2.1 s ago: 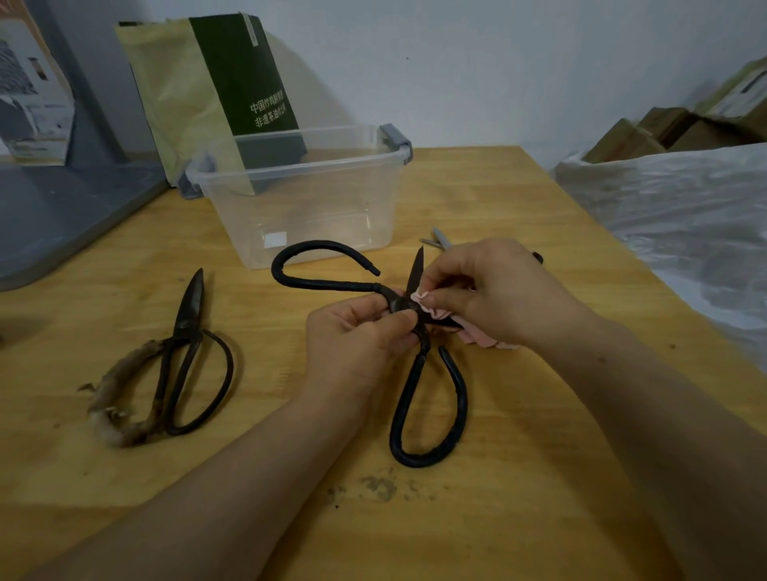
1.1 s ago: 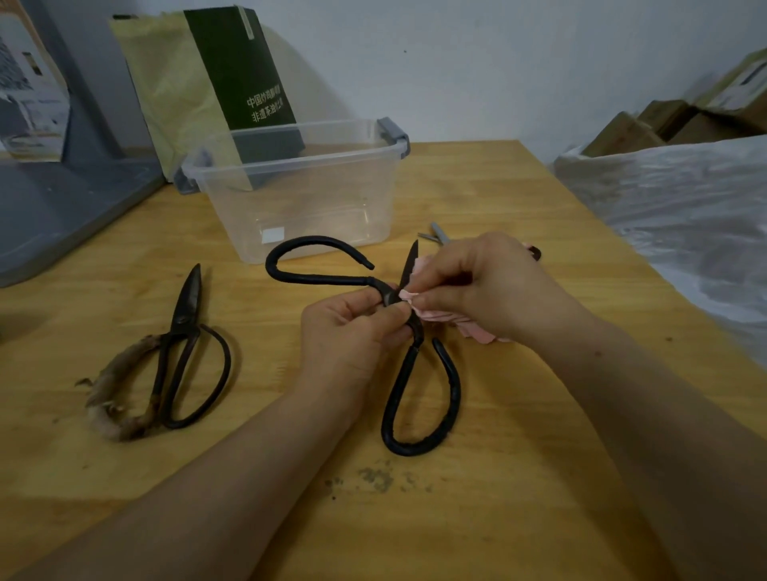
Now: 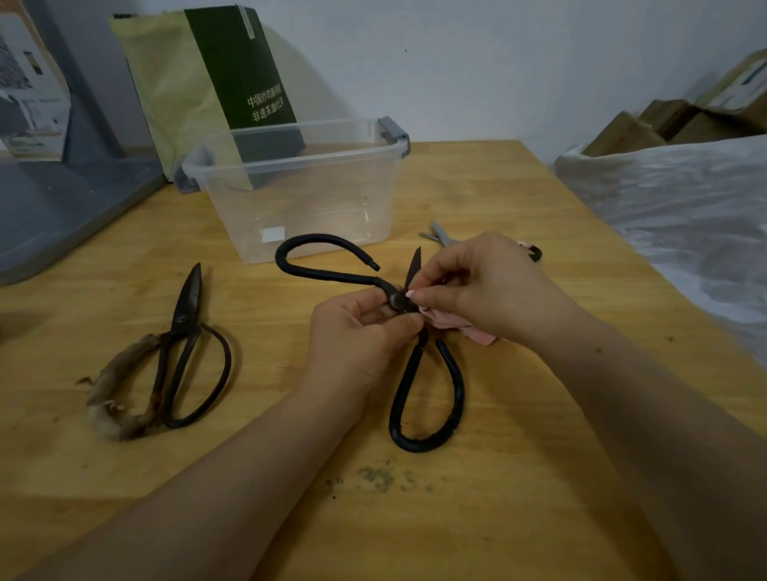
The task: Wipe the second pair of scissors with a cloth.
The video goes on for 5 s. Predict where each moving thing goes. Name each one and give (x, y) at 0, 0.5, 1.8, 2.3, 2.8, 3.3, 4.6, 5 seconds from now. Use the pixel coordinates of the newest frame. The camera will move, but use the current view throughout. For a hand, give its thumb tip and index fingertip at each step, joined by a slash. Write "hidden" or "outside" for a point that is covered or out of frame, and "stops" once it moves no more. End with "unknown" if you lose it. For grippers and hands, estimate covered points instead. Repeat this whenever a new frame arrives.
pink cloth: (457, 322) (441, 325) (442, 322) (479, 248) (452, 327) (471, 324) (404, 294) (410, 293)
left hand: (421, 323)/(424, 297) (420, 325)/(417, 302) (376, 286)/(406, 294) (372, 275)/(401, 296) (373, 275)/(403, 294) (410, 309)/(420, 301) (412, 322)/(423, 302) (413, 322)/(423, 303)
right hand: (403, 289)/(404, 294) (404, 308)/(404, 313) (405, 304)/(389, 285) (414, 335)/(409, 332) (401, 308)/(391, 301) (436, 286)/(421, 295) (406, 281)/(398, 288) (413, 281)/(401, 289)

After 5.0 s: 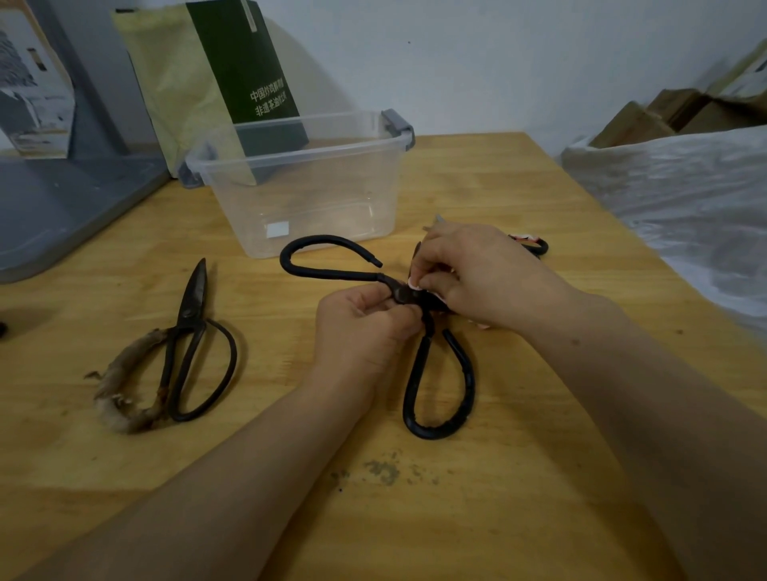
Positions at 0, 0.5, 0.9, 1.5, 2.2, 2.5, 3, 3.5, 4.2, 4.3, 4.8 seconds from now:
pink cloth: (415, 286) (472, 295) (489, 276) (519, 260) (416, 270) (465, 303) (460, 290) (464, 287) (467, 312) (477, 290) (473, 278)
right hand: (418, 274)/(406, 283) (470, 270)/(457, 286) (505, 216)/(486, 203) (523, 211)/(546, 215) (405, 266)/(396, 260) (435, 284)/(419, 285) (440, 290)/(424, 291) (441, 274)/(430, 273) (415, 293)/(421, 300) (451, 266)/(444, 270) (444, 234)/(445, 236)

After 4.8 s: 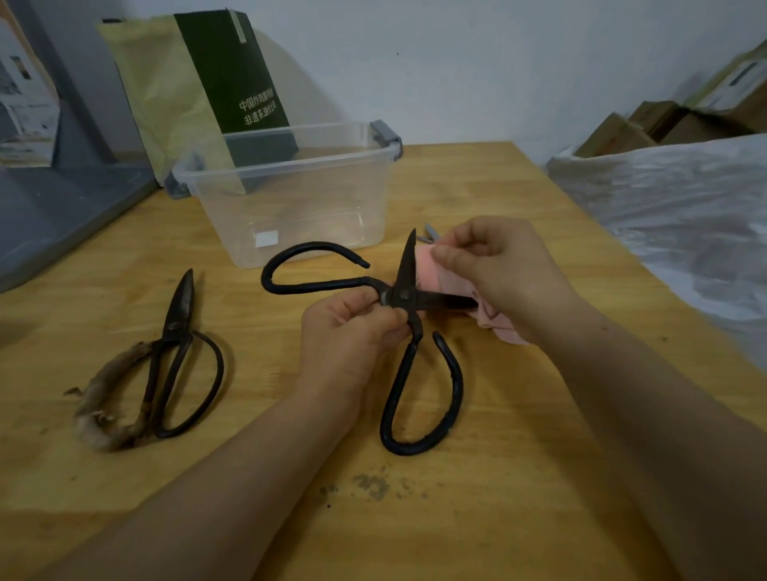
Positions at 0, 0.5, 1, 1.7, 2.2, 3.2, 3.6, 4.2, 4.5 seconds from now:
large black loop-handled scissors: (401, 298) (411, 299) (412, 298) (422, 303) (414, 305) (416, 303) (421, 303) (422, 303) (428, 308)
pink cloth: (461, 287) (506, 257) (463, 316) (463, 300) (465, 322) (462, 318) (462, 304) (461, 303) (463, 272)
left hand: (404, 314)/(414, 299) (411, 303)/(418, 296) (415, 303)/(421, 281) (423, 314)/(433, 295) (420, 316)/(429, 300) (418, 311)/(426, 296) (425, 314)/(434, 297) (425, 316)/(435, 303) (430, 317)/(437, 306)
right hand: (432, 244)/(434, 246) (523, 176)/(514, 185) (419, 290)/(423, 273) (427, 270)/(440, 294) (430, 306)/(435, 308) (421, 288)/(417, 296) (431, 275)/(429, 287) (430, 276)/(429, 293) (462, 235)/(474, 241)

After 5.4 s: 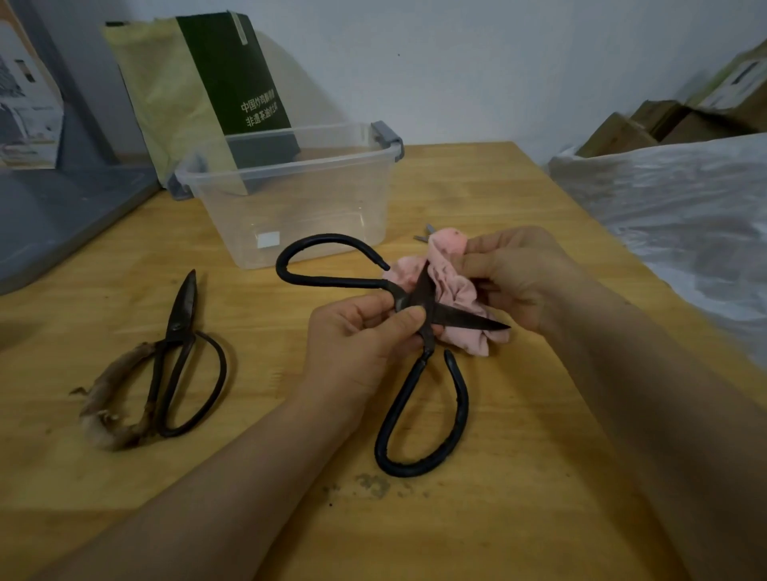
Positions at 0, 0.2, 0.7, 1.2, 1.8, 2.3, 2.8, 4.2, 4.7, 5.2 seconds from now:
large black loop-handled scissors: (419, 304) (416, 304) (418, 303) (423, 304) (423, 304) (407, 306) (408, 306) (403, 306) (373, 277) (352, 245)
pink cloth: (452, 290) (447, 297) (446, 288) (448, 285) (457, 283) (427, 287) (424, 271) (453, 306) (476, 293) (454, 323)
left hand: (424, 313)/(429, 300) (422, 312)/(427, 297) (426, 314)/(433, 297) (429, 313)/(436, 296) (424, 318)/(431, 300) (418, 328)/(424, 303) (413, 325)/(423, 306) (403, 318)/(408, 297) (379, 292)/(380, 277) (355, 264)/(356, 243)
right hand: (441, 272)/(441, 265) (422, 300)/(421, 286) (429, 275)/(431, 266) (431, 263)/(432, 253) (447, 243)/(438, 232) (432, 316)/(429, 307) (420, 290)/(427, 293) (456, 332)/(450, 316) (448, 253)/(454, 259) (403, 291)/(400, 305)

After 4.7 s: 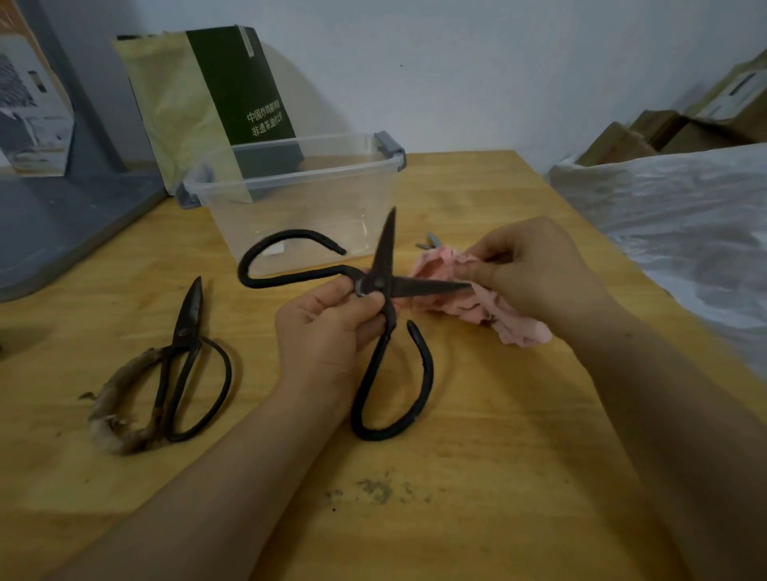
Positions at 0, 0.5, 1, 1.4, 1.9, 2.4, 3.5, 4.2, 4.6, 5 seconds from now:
large black loop-handled scissors: (376, 285) (356, 253) (375, 229) (367, 237) (357, 228) (328, 233) (335, 252) (317, 229) (305, 261) (386, 253)
pink cloth: (477, 301) (456, 331) (456, 318) (454, 322) (453, 324) (465, 308) (461, 350) (450, 339) (432, 356) (442, 229)
left hand: (382, 300)/(383, 285) (359, 273)/(360, 252) (374, 274)/(362, 253) (370, 249)/(366, 247) (376, 251)/(359, 232) (337, 254)/(355, 239) (338, 276)/(350, 258) (367, 243)/(354, 233) (375, 254)/(346, 218) (444, 323)/(437, 226)
right hand: (449, 262)/(456, 268) (406, 299)/(403, 313) (420, 289)/(414, 290) (415, 293)/(411, 301) (405, 283)/(398, 281) (447, 242)/(440, 243) (421, 337)/(424, 336) (404, 272)/(422, 296) (368, 341)/(358, 322) (456, 190)/(421, 214)

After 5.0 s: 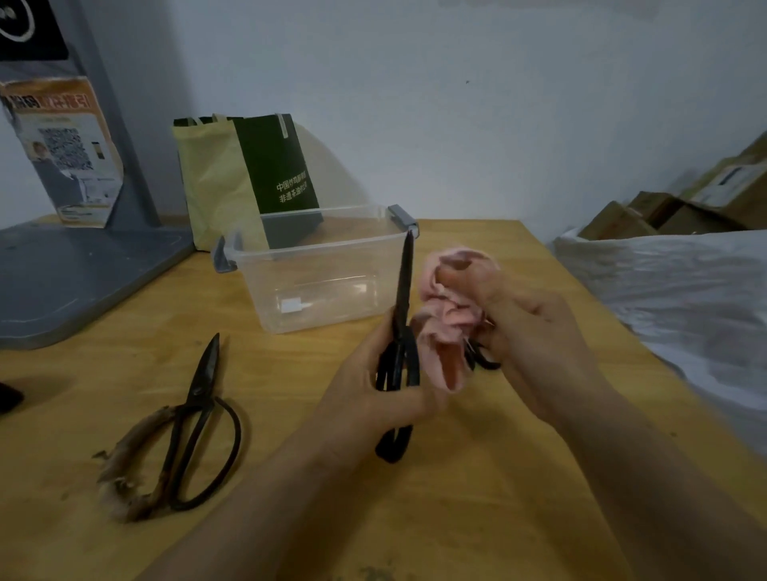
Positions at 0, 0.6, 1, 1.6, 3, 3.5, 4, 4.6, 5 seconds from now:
large black loop-handled scissors: (400, 335) (439, 370) (416, 320) (418, 352) (414, 348) (412, 354) (408, 357) (382, 331) (421, 279)
pink cloth: (452, 315) (487, 326) (450, 380) (439, 391) (436, 373) (450, 376) (446, 380) (437, 418) (445, 424)
left hand: (453, 410)/(447, 310) (464, 469)/(481, 341) (374, 320)/(416, 331) (413, 354)/(429, 377) (403, 362)/(418, 366) (402, 366)/(418, 377) (398, 370)/(414, 379) (369, 345)/(387, 355) (405, 282)/(439, 287)
right hand: (465, 284)/(433, 298) (505, 272)/(505, 266) (446, 350)/(435, 337) (435, 342)/(428, 321) (423, 338)/(418, 308) (441, 331)/(438, 321) (440, 344)/(434, 335) (432, 387)/(438, 411) (470, 299)/(445, 320)

